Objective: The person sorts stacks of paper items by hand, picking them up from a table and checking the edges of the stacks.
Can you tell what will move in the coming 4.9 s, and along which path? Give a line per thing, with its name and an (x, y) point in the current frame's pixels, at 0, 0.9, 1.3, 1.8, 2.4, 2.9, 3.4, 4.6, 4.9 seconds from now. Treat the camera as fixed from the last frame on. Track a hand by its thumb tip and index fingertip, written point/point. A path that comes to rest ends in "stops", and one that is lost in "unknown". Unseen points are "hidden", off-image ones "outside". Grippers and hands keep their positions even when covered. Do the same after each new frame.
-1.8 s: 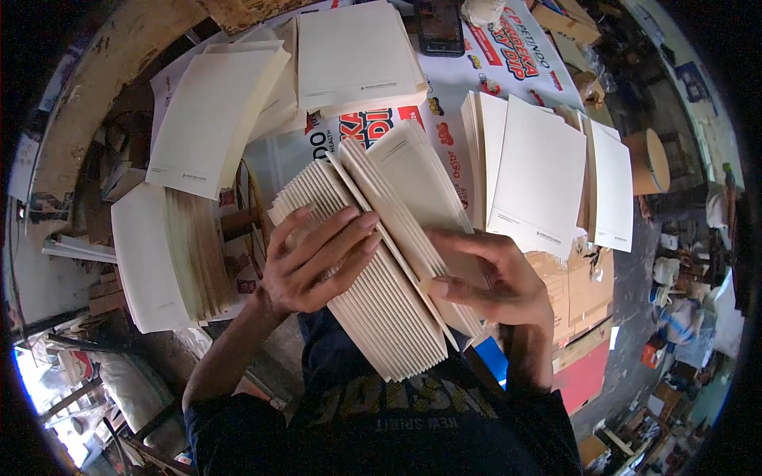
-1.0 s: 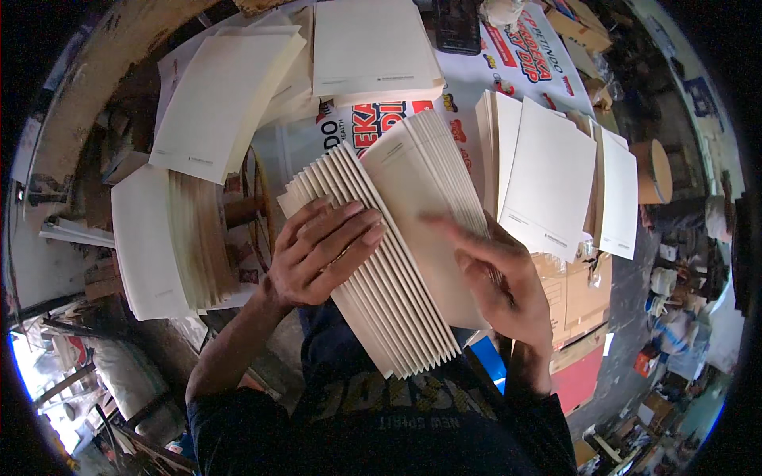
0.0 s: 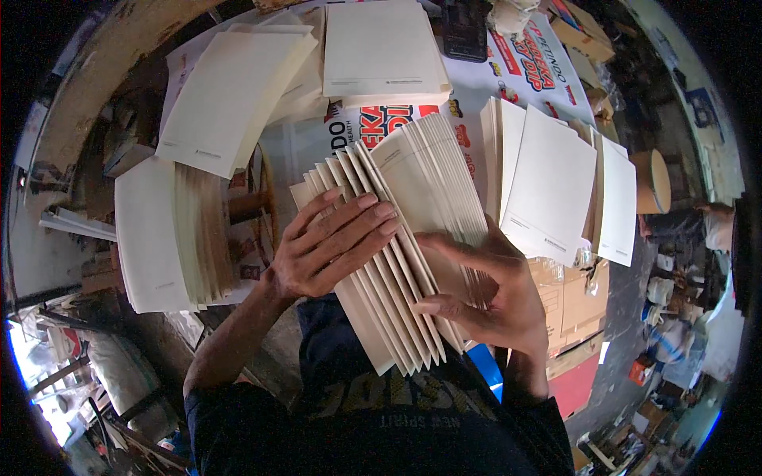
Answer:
stack of folded cream paper sheets: (402, 238) (404, 235) (404, 232) (397, 226) (339, 170) (350, 240) (338, 205) (612, 199) (612, 199)
left hand: (371, 245)/(392, 228) (373, 238)/(399, 215) (368, 234)/(394, 210) (393, 226)/(447, 183) (290, 213)/(266, 178) (310, 279)/(287, 230) (311, 243)/(285, 207) (192, 75)/(183, 104) (186, 76)/(195, 101)
right hand: (427, 304)/(429, 237) (439, 293)/(420, 246) (443, 292)/(424, 256) (359, 337)/(464, 189) (425, 263)/(454, 169) (407, 267)/(449, 191) (405, 261)/(427, 203) (632, 265)/(629, 244) (601, 247)/(612, 218)

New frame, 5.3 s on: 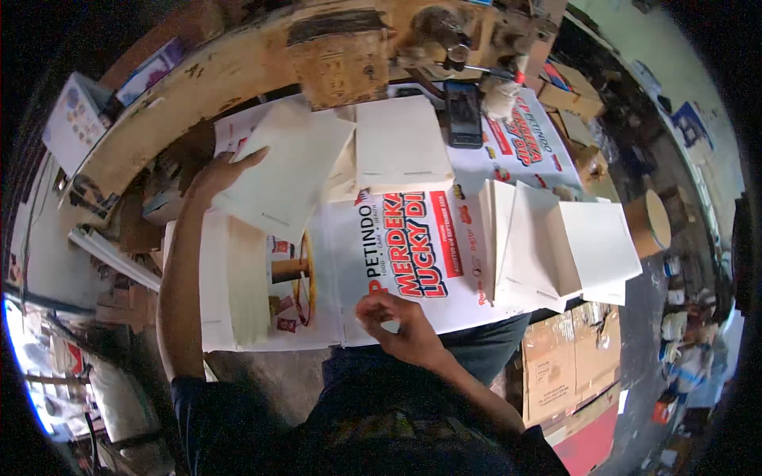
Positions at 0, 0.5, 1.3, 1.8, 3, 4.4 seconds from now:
stack of folded cream paper sheets: (286, 167) (335, 250) (397, 266) (429, 271) (391, 179) (370, 145)
stack of folded cream paper sheets: (220, 282) (220, 282) (220, 282) (220, 282) (213, 275) (380, 281)
left hand: (271, 155)/(251, 168) (287, 275)/(286, 259) (380, 305)/(366, 269) (309, 263)/(273, 230) (194, 286)/(178, 279) (346, 312)/(342, 256)
right hand: (370, 318)/(364, 302) (388, 292)/(414, 233) (423, 301)/(421, 278) (454, 280)/(475, 254) (416, 193)/(419, 181) (415, 299)/(439, 248)

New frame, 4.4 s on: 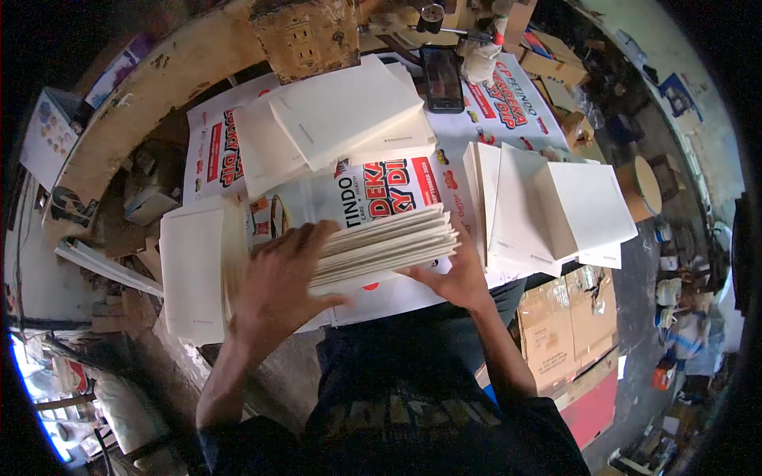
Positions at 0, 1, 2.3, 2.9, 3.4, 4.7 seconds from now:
stack of folded cream paper sheets: (363, 252) (361, 261) (359, 220) (358, 271) (354, 249) (369, 251)
left hand: (331, 289)/(321, 229) (303, 283)/(270, 258) (354, 284)/(287, 229) (373, 295)/(300, 224) (380, 304)/(324, 250) (374, 300)/(347, 259)
right hand: (403, 269)/(424, 214) (323, 299)/(285, 243) (392, 278)/(409, 216) (378, 307)/(388, 168) (386, 306)/(350, 178) (391, 318)/(372, 209)

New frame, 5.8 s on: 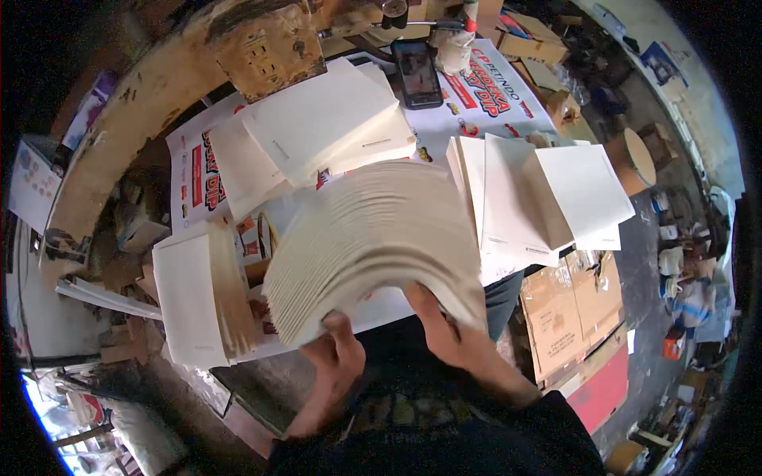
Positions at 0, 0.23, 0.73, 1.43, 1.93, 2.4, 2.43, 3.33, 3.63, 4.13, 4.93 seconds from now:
stack of folded cream paper sheets: (375, 238) (369, 219) (349, 260) (328, 261) (309, 220) (301, 273) (311, 278) (346, 276) (342, 297) (381, 320) (368, 318)
left hand: (339, 300)/(327, 280) (337, 276)/(326, 266) (325, 286)/(312, 273) (294, 294)/(267, 275) (285, 260)/(265, 243) (277, 292)/(257, 277) (279, 295)/(260, 280) (356, 302)/(326, 268) (342, 301)/(313, 264) (342, 354)/(331, 333) (321, 303)/(304, 285)
right hand: (392, 299)/(431, 217) (386, 293)/(419, 223) (386, 311)/(401, 249) (380, 303)/(411, 205) (368, 250)/(395, 204) (381, 317)/(417, 227) (377, 321)/(424, 227) (372, 329)/(313, 230) (388, 305)/(374, 259) (422, 333)/(413, 309) (412, 290)/(401, 256)

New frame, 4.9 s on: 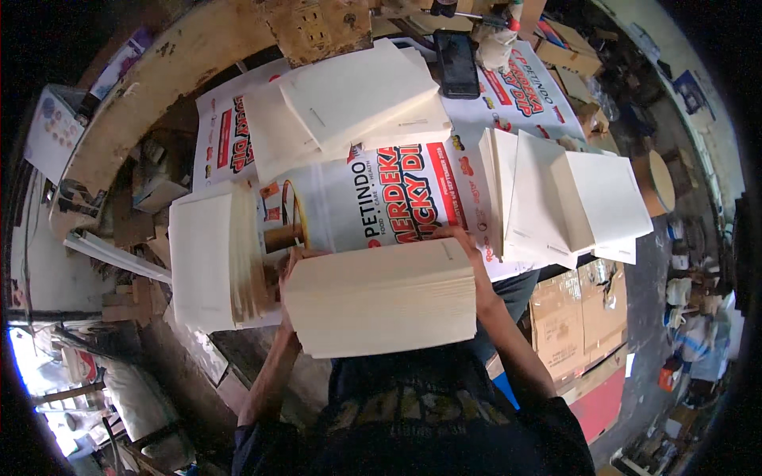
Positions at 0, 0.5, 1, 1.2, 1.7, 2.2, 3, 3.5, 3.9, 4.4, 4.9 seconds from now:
stack of folded cream paper sheets: (381, 297) (373, 245) (368, 262) (380, 263) (370, 275) (359, 261) (362, 208) (366, 110) (374, 108) (341, 84) (355, 82)
left hand: (335, 279)/(320, 258) (339, 283)/(323, 259) (336, 297)/(309, 256) (348, 310)/(326, 212) (362, 289)/(370, 252) (316, 283)/(296, 250) (289, 262)/(318, 225) (294, 123)/(301, 123) (307, 128)/(308, 118) (282, 99)/(248, 119) (286, 87)/(289, 114)
right hand: (430, 274)/(424, 239) (416, 278)/(427, 239) (421, 273)/(428, 232) (417, 277)/(420, 242) (416, 284)/(424, 250) (418, 276)/(424, 218) (417, 204)/(429, 179) (394, 75)/(389, 91) (392, 61)/(399, 81) (372, 56)/(404, 36) (392, 60)/(410, 66)

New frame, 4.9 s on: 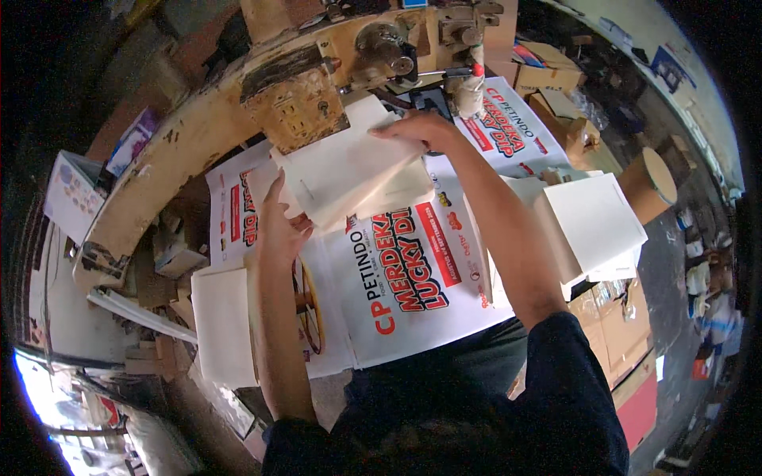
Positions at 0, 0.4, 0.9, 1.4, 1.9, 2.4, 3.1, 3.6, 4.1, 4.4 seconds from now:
stack of folded cream paper sheets: (351, 170) (356, 167) (388, 258) (387, 282) (403, 278) (403, 292) (396, 303) (400, 327) (396, 316) (395, 319)
stack of folded cream paper sheets: (343, 158) (347, 154) (382, 322) (381, 336) (393, 336) (390, 341) (388, 335) (367, 349) stops
left hand: (281, 173)/(290, 193) (298, 162)/(315, 170) (301, 338)/(301, 312) (284, 317)/(310, 308) (407, 346)/(389, 248) (379, 349)/(402, 249) (391, 344)/(387, 274) (364, 333)/(399, 320) (367, 326)/(397, 303) (368, 336)/(395, 308)
right hand: (372, 132)/(391, 132) (369, 136)/(388, 136) (438, 327)/(444, 247) (439, 351)/(463, 274) (424, 347)/(472, 267) (431, 350)/(458, 283) (446, 362)/(454, 294) (435, 334)/(422, 328) (425, 349)/(420, 316) (423, 363)/(419, 317)

